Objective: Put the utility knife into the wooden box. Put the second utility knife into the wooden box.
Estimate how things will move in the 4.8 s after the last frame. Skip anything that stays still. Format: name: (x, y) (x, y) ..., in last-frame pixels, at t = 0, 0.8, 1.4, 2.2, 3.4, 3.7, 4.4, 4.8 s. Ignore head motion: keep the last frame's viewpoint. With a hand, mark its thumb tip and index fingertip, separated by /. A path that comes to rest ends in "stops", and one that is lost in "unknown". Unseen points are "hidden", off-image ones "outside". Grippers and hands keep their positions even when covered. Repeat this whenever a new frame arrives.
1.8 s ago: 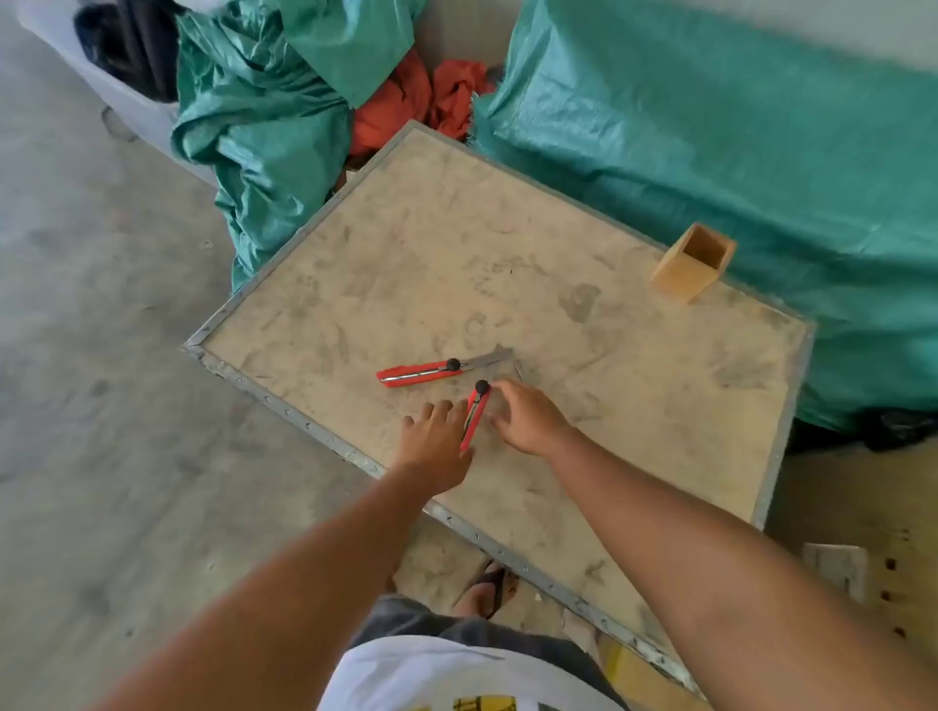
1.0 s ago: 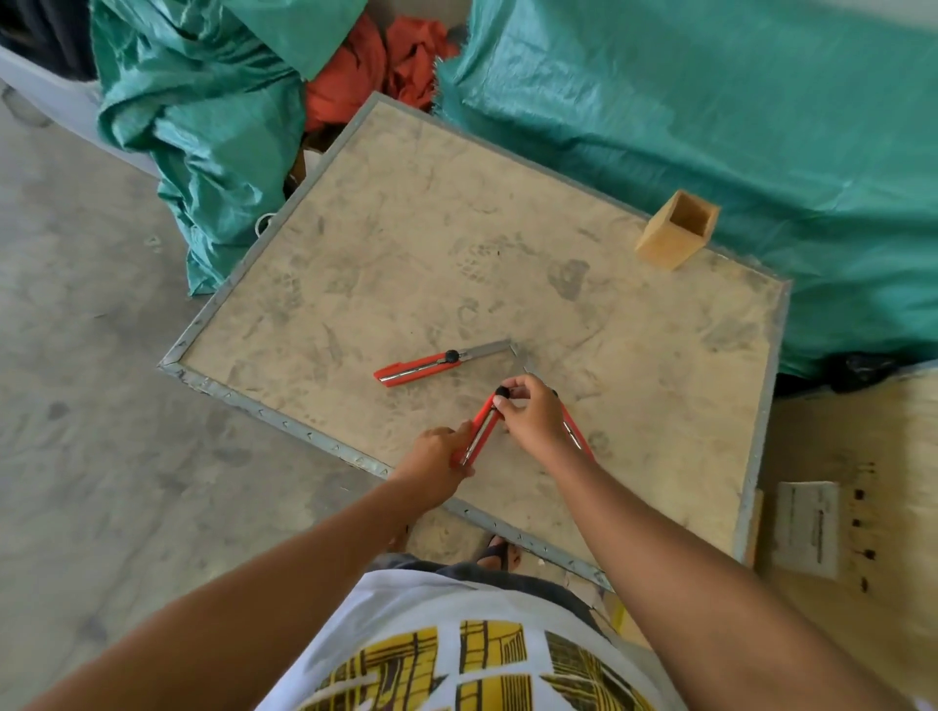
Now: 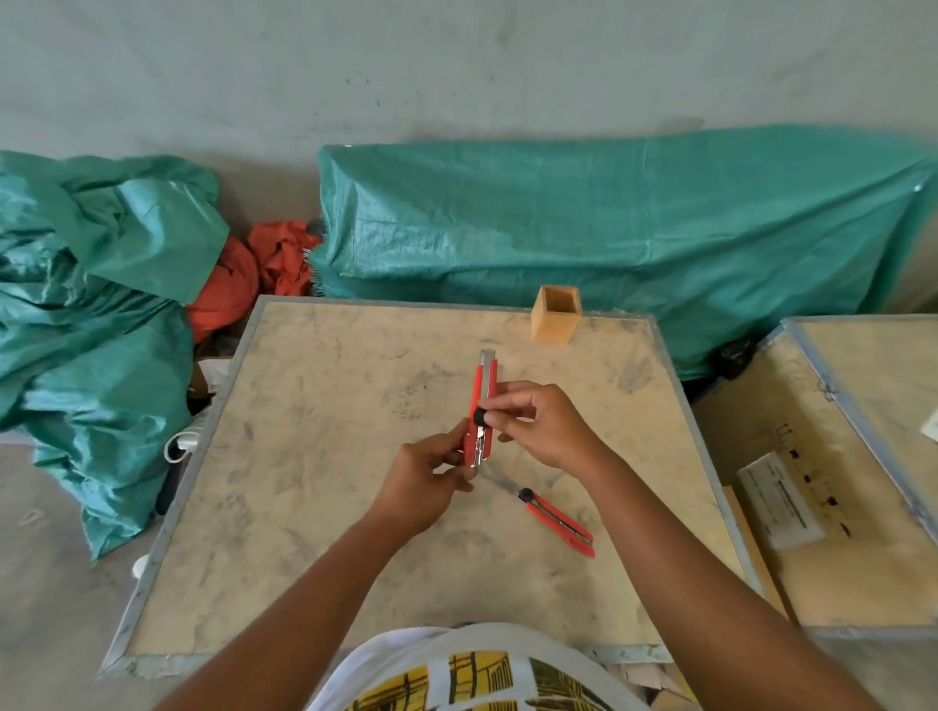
red utility knife: (481, 412) (531, 397) (561, 383) (580, 276) (568, 294) stops
red utility knife: (395, 527) (395, 527) (395, 527) (395, 527) (395, 527) (395, 527) (408, 516) (424, 451)
left hand: (469, 471)/(478, 418) (541, 473)/(537, 418) (581, 453)/(579, 399) (568, 307)/(551, 273) (482, 392)/(471, 375) (418, 495)/(408, 474) (391, 536)/(398, 512) (402, 488)/(407, 434)
right hand: (488, 418)/(478, 403) (545, 442)/(538, 420) (589, 405)/(584, 386) (595, 271)/(593, 257) (523, 391)/(517, 382) (461, 483)/(450, 470) (417, 485)/(418, 479) (436, 409)/(436, 398)

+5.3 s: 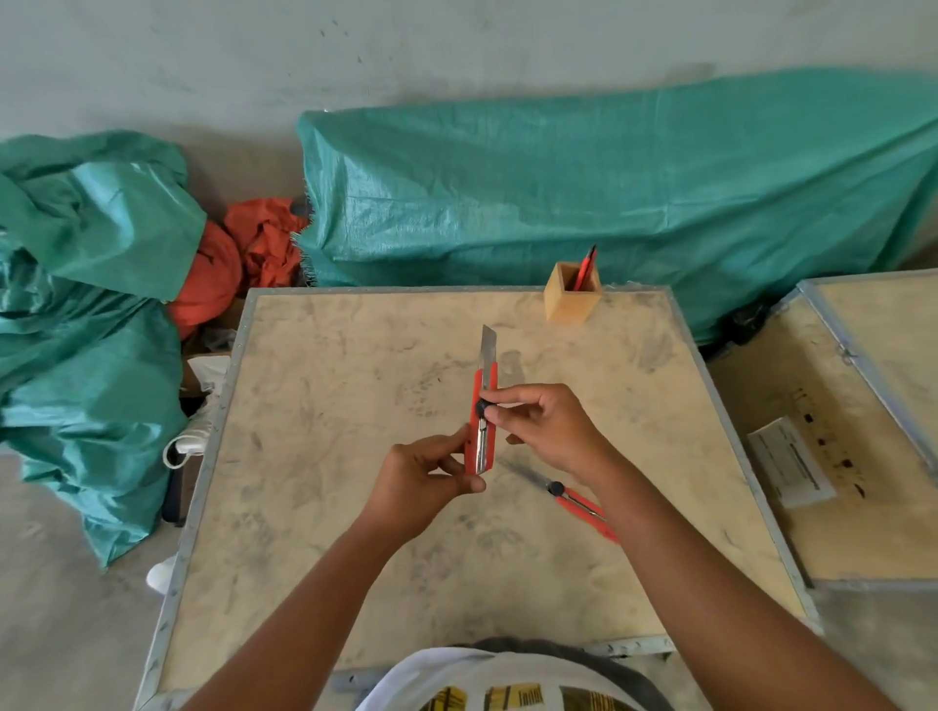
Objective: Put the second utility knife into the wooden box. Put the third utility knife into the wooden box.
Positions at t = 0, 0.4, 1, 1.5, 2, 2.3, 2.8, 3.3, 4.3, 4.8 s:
red utility knife: (482, 419) (530, 403) (618, 391) (635, 357) (624, 261) (592, 246) (574, 269) stops
left hand: (484, 489)/(479, 427) (545, 487)/(544, 427) (658, 474)/(653, 414) (667, 426)/(671, 369) (628, 308)/(630, 265) (594, 287)/(568, 250) (573, 298)/(565, 273) (583, 298)/(565, 275) (607, 528)/(582, 502) (594, 540)/(582, 500)
right hand: (489, 412)/(480, 393) (542, 446)/(533, 426) (646, 440)/(645, 420) (657, 382)/(655, 364) (638, 261)/(639, 244) (608, 244)/(605, 230) (583, 273)/(576, 260) (599, 286)/(594, 268) (580, 482)/(552, 474) (580, 488)/(566, 478)

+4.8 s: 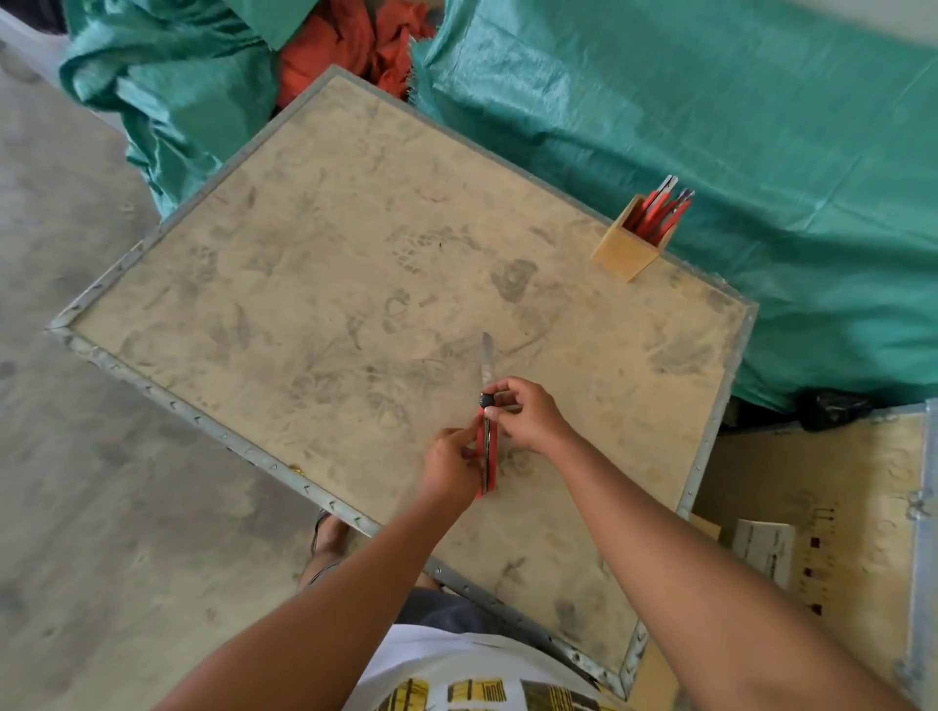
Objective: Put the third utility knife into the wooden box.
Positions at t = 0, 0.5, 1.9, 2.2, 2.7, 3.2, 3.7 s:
red utility knife: (488, 446) (479, 406) (500, 282) (516, 286) (573, 285) (681, 221) (660, 227)
left hand: (466, 462)/(483, 425) (465, 425)/(482, 384) (458, 304)/(487, 267) (474, 305)/(506, 270) (533, 296)/(577, 266) (651, 214)/(696, 195) (640, 232)/(653, 206)
right hand: (489, 413)/(483, 396) (508, 364)/(502, 343) (466, 313)/(477, 290) (485, 315)/(498, 293) (579, 287)/(587, 256) (694, 223)/(708, 192) (675, 228)/(679, 206)

